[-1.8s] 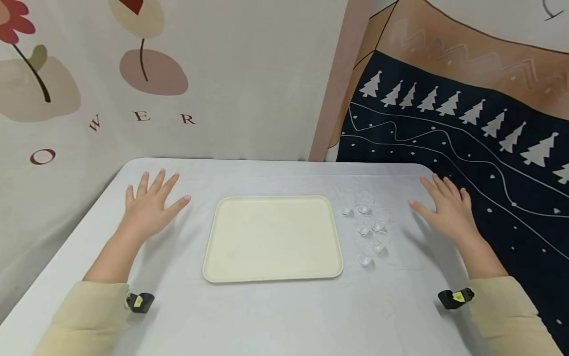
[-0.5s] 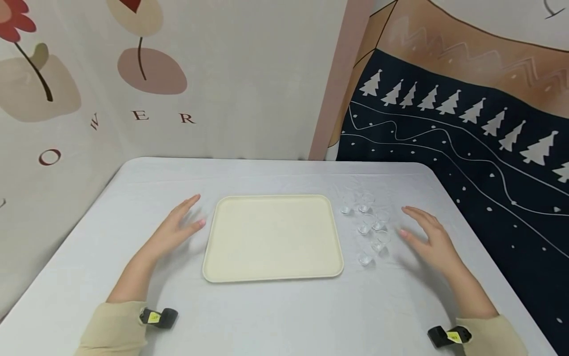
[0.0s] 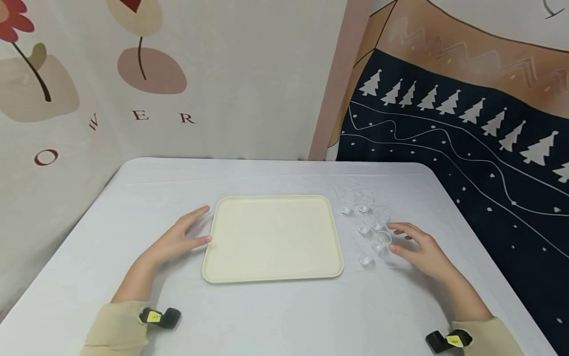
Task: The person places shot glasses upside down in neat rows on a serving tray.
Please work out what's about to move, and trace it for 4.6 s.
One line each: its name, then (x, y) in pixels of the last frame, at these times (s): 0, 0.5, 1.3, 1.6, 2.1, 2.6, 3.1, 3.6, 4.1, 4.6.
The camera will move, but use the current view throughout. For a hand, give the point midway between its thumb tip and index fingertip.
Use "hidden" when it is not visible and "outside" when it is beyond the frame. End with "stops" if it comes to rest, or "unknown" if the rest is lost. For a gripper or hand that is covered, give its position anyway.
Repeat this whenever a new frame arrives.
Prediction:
clear shot glass: (380, 244) (381, 244) (382, 243) (383, 243) (389, 237) (395, 228) (368, 220) (322, 213) (291, 216) (263, 221)
right hand: (382, 237) (374, 244) (374, 246) (374, 246) (378, 241) (381, 232) (357, 222) (318, 219) (285, 218) (258, 218)

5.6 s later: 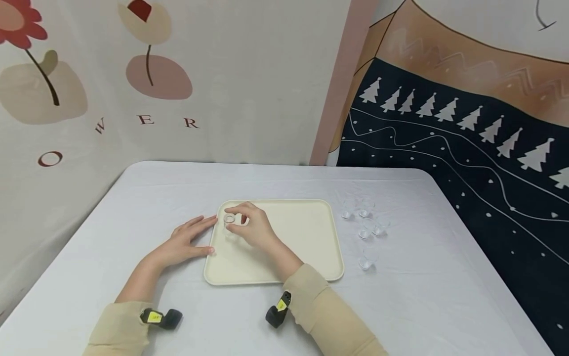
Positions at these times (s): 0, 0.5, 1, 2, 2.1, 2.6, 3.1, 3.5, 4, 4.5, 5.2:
right hand: (218, 218) (214, 221) (217, 218) (253, 221) (261, 221) (297, 230) (334, 239) (352, 243) (363, 251) (361, 259) (359, 264)

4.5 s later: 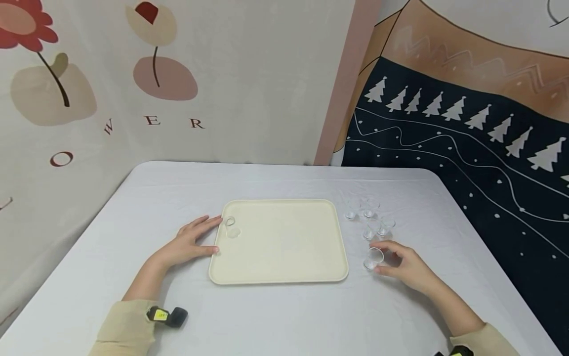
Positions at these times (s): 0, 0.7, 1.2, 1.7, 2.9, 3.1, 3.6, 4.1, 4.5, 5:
clear shot glass: (373, 260) (373, 260) (372, 258) (372, 250) (327, 231) (316, 229) (296, 225) (277, 224) (263, 224) (253, 226)
right hand: (365, 259) (363, 264) (363, 261) (359, 252) (321, 227) (311, 225) (286, 220) (266, 216) (250, 217) (240, 221)

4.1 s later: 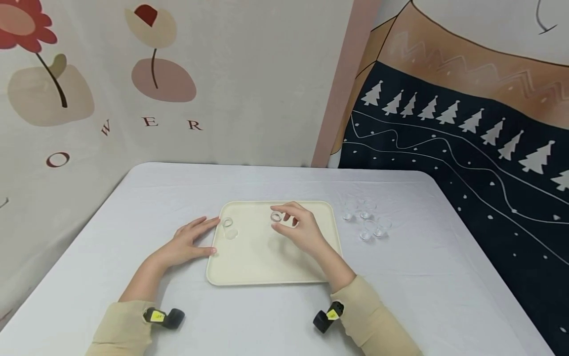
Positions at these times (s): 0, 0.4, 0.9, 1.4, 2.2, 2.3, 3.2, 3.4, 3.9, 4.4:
clear shot glass: (275, 224) (261, 225) (251, 226) stops
right hand: (264, 216) (248, 217) (238, 222) (236, 222) (263, 221) (267, 221) (326, 221) (338, 219) (364, 212) (378, 213)

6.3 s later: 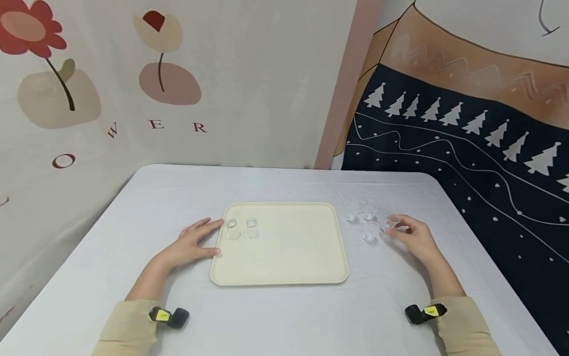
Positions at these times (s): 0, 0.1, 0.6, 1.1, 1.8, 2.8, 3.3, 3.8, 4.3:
clear shot glass: (389, 225) (388, 224) (387, 216) (372, 217) (338, 219) (304, 222) (284, 225) (273, 228) (269, 229)
right hand: (380, 224) (380, 223) (377, 217) (361, 220) (332, 221) (292, 217) (271, 220) (261, 223) (257, 224)

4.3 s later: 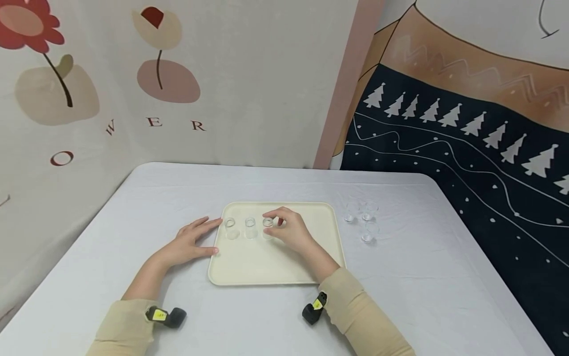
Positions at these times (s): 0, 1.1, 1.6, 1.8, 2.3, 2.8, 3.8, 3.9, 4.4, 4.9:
clear shot glass: (369, 234) (369, 234) (369, 234) (369, 234) (369, 234) (370, 232) (372, 234) (372, 233) (366, 228) (356, 225)
right hand: (256, 223) (305, 223) (341, 223) (351, 224) (361, 224) (364, 231) (362, 236) (362, 236) (357, 233) (346, 225)

